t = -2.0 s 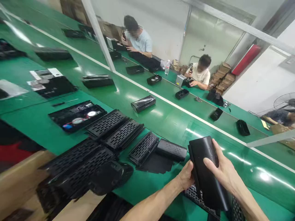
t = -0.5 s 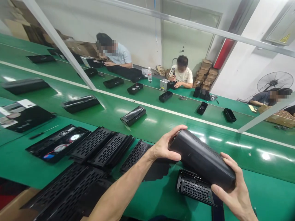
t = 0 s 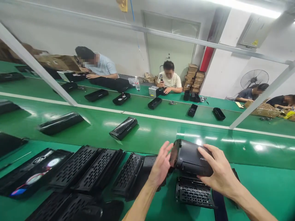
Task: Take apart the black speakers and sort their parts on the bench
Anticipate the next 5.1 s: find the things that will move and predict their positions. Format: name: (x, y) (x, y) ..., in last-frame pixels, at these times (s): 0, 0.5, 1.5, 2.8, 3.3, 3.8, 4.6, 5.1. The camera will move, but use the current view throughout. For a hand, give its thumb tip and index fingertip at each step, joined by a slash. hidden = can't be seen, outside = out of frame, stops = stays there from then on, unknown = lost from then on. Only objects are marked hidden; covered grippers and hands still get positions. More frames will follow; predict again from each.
black speaker: (191, 158) (194, 161) (197, 165) (200, 165) (200, 145) (207, 138) (209, 139) (209, 139)
black mesh sheet: hidden hidden hidden hidden hidden (149, 181) (176, 178) (194, 194)
left hand: (171, 155)/(175, 142) (180, 171)/(172, 145) (180, 166)/(177, 148) (184, 158)/(182, 151) (189, 142)/(183, 133) (158, 177)/(157, 183) (177, 184)/(176, 192) (179, 183)/(175, 192)
right hand: (200, 168)/(195, 147) (210, 170)/(213, 147) (212, 172)/(214, 155) (216, 160)/(212, 158) (214, 146)/(210, 144) (215, 140)/(215, 142) (179, 181)/(182, 184) (208, 187)/(211, 190)

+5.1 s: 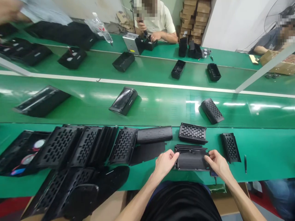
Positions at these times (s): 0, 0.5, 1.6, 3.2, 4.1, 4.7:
black speaker: hidden hidden hidden hidden (166, 164) (170, 157)
black slotted grille: (191, 161) (196, 164) (180, 165) hidden (92, 203) hidden
black mesh sheet: (191, 161) (195, 163) (181, 162) hidden (116, 185) hidden
left hand: (176, 153)/(173, 161) (177, 154)/(175, 158) (166, 157)/(168, 152) unknown
right hand: (206, 155)/(208, 156) (208, 156)/(209, 158) (196, 154)/(195, 150) (113, 198)/(122, 165) (162, 149)/(164, 131) (159, 150)/(171, 112)

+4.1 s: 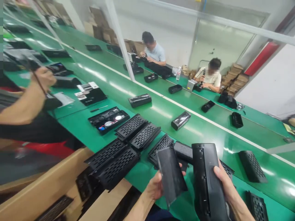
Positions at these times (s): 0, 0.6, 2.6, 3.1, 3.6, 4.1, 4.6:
black speaker: (208, 181) (220, 175) (227, 164) (225, 168) (222, 176) (222, 188) (221, 193)
black slotted grille: (171, 175) hidden hidden hidden hidden (222, 189) (221, 193)
left hand: (160, 177)/(178, 166) (210, 178)/(220, 163) (218, 166)/(209, 139) (212, 165)/(206, 142) (207, 165)/(205, 148) (213, 172)/(207, 158) (209, 176)/(204, 162)
right hand: (213, 165)/(208, 153) (216, 164)/(224, 142) (235, 176)/(244, 154) (251, 190)/(253, 167) (248, 193)/(246, 172) (255, 198)/(244, 179) (252, 204)/(240, 187)

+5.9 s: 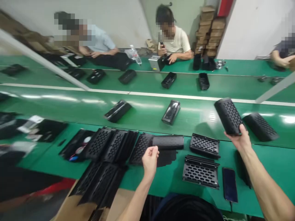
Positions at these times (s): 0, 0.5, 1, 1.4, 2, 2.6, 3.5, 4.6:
black slotted grille: (230, 115) (230, 122) stops
black slotted grille: (201, 172) (201, 172) (201, 172) (201, 172) (199, 172) (200, 177) (198, 178) (188, 181)
black mesh sheet: (165, 158) (159, 157) (180, 167) (200, 169) (199, 171) (200, 176) (198, 178) (188, 181)
left hand: (157, 147)/(158, 150) (166, 159)/(166, 162) (181, 177)/(182, 178) (186, 162)/(183, 168) (186, 166)/(182, 171) (186, 169)/(183, 167) (181, 168)/(183, 164) (180, 154)/(187, 170)
right hand: (238, 124)/(240, 126) (231, 124)/(238, 125) (181, 167)/(183, 171) (214, 168)/(219, 176) (212, 170)/(214, 175) (215, 170)/(218, 179) (217, 175)/(217, 175) (209, 167)/(207, 167)

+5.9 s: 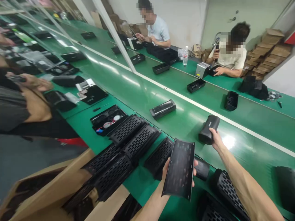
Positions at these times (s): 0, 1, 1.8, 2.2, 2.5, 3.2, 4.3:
black speaker: (209, 130) outside outside outside outside outside outside
black slotted grille: (180, 169) (250, 196) (284, 213) outside hidden hidden hidden
left hand: (168, 157)/(194, 164) outside/(244, 208) outside/(253, 200) outside/(259, 189) outside/(273, 156) outside/(244, 176) outside/(226, 175)
right hand: (211, 128)/(209, 128) outside/(266, 202) outside outside outside outside outside

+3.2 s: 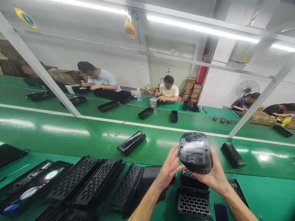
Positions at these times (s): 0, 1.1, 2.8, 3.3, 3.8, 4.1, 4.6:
black speaker: (195, 152) (193, 171) (200, 161) (209, 146) stops
black slotted grille: hidden hidden (200, 159) (209, 145) stops
black mesh sheet: hidden hidden hidden (150, 196) (148, 196) (174, 195) (195, 203)
left hand: (177, 164)/(179, 146) (175, 172)/(174, 153) (178, 157)/(173, 151) (150, 198)/(149, 208) (155, 199)/(156, 206) (171, 208)/(172, 213) (173, 195)/(174, 196)
right hand: (193, 170)/(203, 142) (208, 172)/(209, 156) (215, 158)/(213, 156) (212, 150)/(216, 152) (197, 169)/(197, 171) (176, 197)/(178, 208) (208, 202)/(214, 208)

